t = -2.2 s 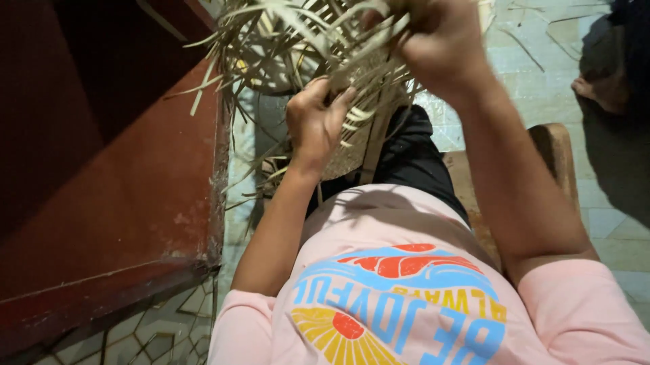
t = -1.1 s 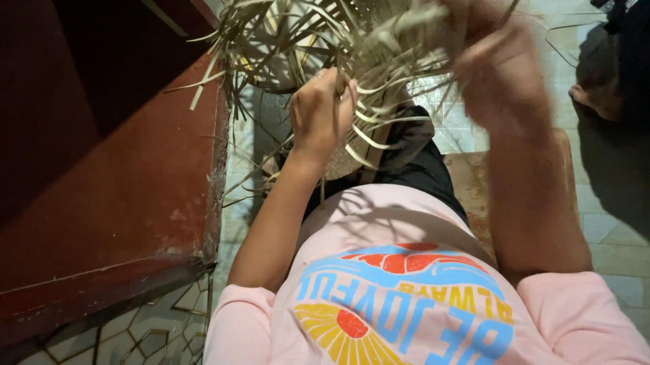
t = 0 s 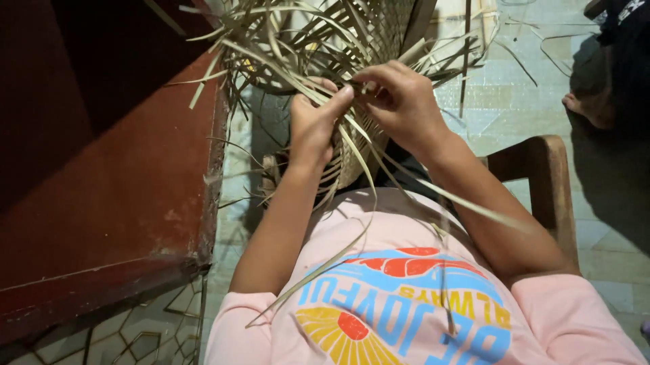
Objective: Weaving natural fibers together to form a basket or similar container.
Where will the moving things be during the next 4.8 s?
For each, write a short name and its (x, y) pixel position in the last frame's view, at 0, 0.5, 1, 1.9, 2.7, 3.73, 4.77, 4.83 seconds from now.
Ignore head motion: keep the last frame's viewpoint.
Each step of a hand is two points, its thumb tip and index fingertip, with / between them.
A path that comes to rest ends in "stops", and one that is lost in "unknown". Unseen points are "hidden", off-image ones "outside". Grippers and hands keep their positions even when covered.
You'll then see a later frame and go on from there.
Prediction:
partly woven palm-fiber basket: (361, 71) (363, 58) (363, 71) (348, 76) (356, 67) (363, 75) stops
left hand: (354, 90)/(341, 97) (351, 88)/(324, 62) (300, 113)/(298, 126) (322, 107)/(321, 106) (342, 125)/(341, 116) (331, 104)/(335, 107) (343, 109)/(344, 104) (338, 104)/(340, 105)
right hand: (358, 100)/(356, 84) (335, 114)/(335, 107) (258, 280)/(270, 278) (356, 129)/(354, 135) (346, 104)/(344, 110) (391, 42)/(388, 44) (353, 132)/(356, 132) (353, 132)/(355, 128)

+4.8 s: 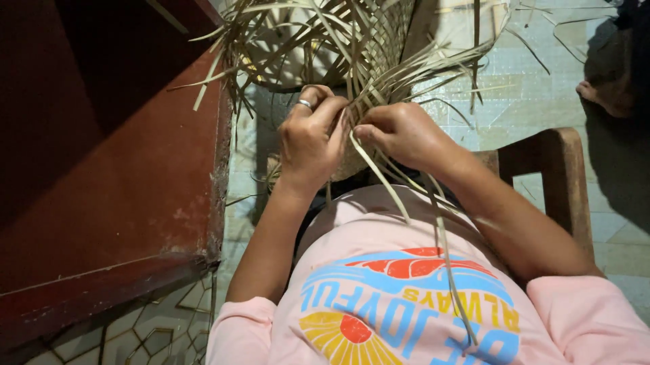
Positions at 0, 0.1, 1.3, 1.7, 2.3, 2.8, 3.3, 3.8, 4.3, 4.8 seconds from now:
partly woven palm-fiber basket: (368, 73) (366, 73) (373, 55) (377, 70) (381, 63) (376, 66) (382, 71) (381, 60) (373, 70) (380, 66)
left hand: (347, 109)/(348, 104) (342, 105)/(344, 106) (356, 103)/(356, 100) (349, 99)/(345, 97) (353, 103)/(347, 103) (359, 96)/(350, 101) (359, 91)/(354, 94) (367, 91)/(358, 94) (358, 90)/(362, 87) (362, 85)/(357, 87)
right hand: (357, 132)/(361, 132) (358, 132)/(360, 128) (353, 94)/(365, 88) (380, 128)/(369, 120) (377, 71)/(372, 76) (359, 83)/(362, 88) (384, 110)/(400, 104) (376, 81)/(379, 88) (364, 69)/(371, 67) (392, 94)/(412, 87)

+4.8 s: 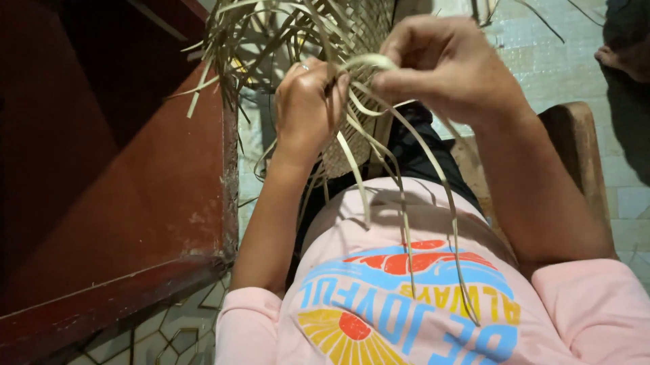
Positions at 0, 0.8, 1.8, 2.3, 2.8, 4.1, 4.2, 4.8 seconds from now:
partly woven palm-fiber basket: (357, 61) (358, 59) (364, 66) (354, 67) (338, 71) (334, 55) (337, 51) (344, 50)
left hand: (346, 81)/(341, 83) (347, 78)/(341, 78) (347, 70)/(341, 72) (325, 76)/(323, 101) (311, 120)/(310, 120) (327, 130)/(352, 108) (326, 121)/(342, 93) (273, 118)/(248, 96)
right hand: (368, 90)/(388, 81) (364, 71)/(363, 63) (541, 92)/(570, 64) (360, 136)/(357, 151) (325, 93)/(312, 61) (336, 75)/(349, 72) (332, 63)/(344, 65) (345, 79)/(343, 73)

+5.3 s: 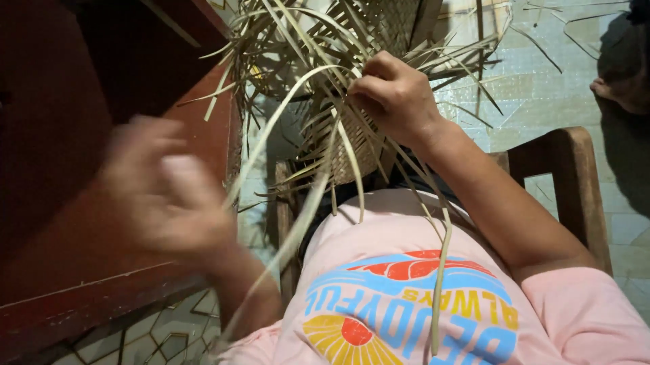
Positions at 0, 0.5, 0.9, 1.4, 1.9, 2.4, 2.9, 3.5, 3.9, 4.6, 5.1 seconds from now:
partly woven palm-fiber basket: (353, 69) (357, 69) (349, 72) (357, 81) (355, 74) (356, 72) (361, 75) (366, 67) (370, 69) (374, 67) (373, 64)
left hand: (164, 155)/(169, 139) (331, 237)/(365, 204) (328, 108)/(323, 88) (345, 116)/(327, 112) (326, 105)/(327, 101) (345, 126)/(347, 112) (351, 118)/(352, 111) (348, 115)/(348, 122) (345, 110)/(357, 113) (347, 106)/(350, 100) (353, 104)/(353, 94)
right hand: (347, 94)/(354, 90) (334, 88)/(347, 82) (333, 85)/(344, 79) (347, 73)/(344, 50) (344, 6)/(351, 17) (347, 101)/(356, 114) (374, 87)/(382, 79) (351, 105)/(348, 101) (370, 132)/(364, 124) (353, 129)/(370, 126) (381, 80)/(370, 67)

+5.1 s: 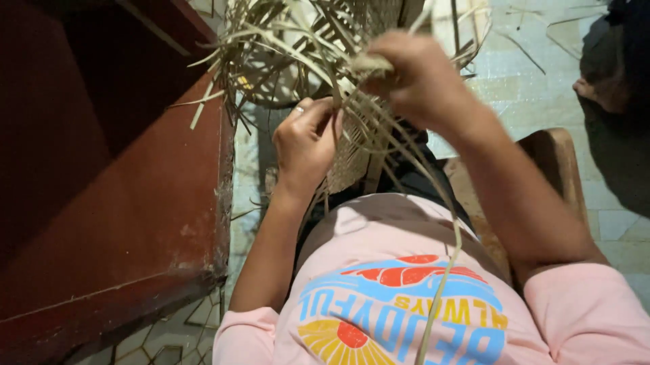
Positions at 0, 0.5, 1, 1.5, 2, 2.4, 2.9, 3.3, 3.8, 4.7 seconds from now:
left hand: (339, 112)/(339, 103) (338, 111)/(341, 104) (341, 108)/(342, 112) (331, 106)/(332, 104) (347, 102)/(340, 105) (351, 99)/(346, 93) (354, 100)/(344, 113) (338, 98)/(335, 109) (347, 93)/(348, 89) (344, 95)/(342, 92)
right hand: (366, 88)/(355, 75) (342, 109)/(336, 90) (366, 142)/(366, 139) (358, 123)/(356, 133) (365, 87)/(370, 84) (344, 102)/(348, 90) (348, 118)/(342, 95) (370, 135)/(378, 124) (353, 83)/(360, 76) (366, 108)/(376, 115)

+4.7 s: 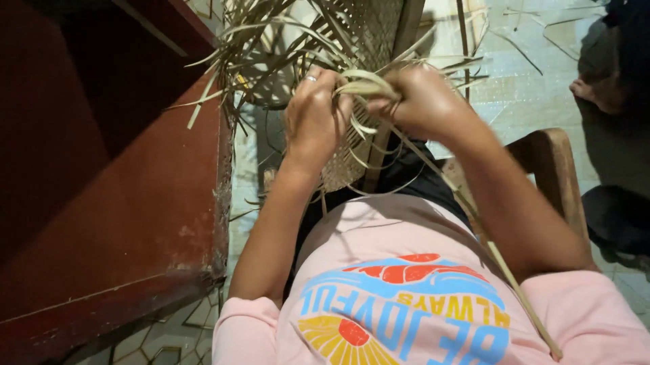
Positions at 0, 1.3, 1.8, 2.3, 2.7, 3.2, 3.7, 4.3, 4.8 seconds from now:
partly woven palm-fiber basket: (361, 69) (358, 72) (358, 77) (350, 84) (342, 83) (355, 81) (350, 78) stops
left hand: (344, 93)/(342, 90) (359, 94)/(350, 77) (321, 42)/(327, 63) (317, 117)/(321, 108) (310, 129)/(310, 130) (333, 97)/(341, 90) (321, 93)/(326, 80) (337, 97)/(340, 102) (325, 96)/(320, 81)
right hand: (366, 106)/(376, 113) (401, 77)/(418, 30) (380, 115)/(379, 116) (349, 98)/(327, 47) (348, 99)/(323, 46) (372, 75)/(360, 69) (352, 78)/(344, 78) (355, 79)/(351, 80) (355, 76)/(352, 81)

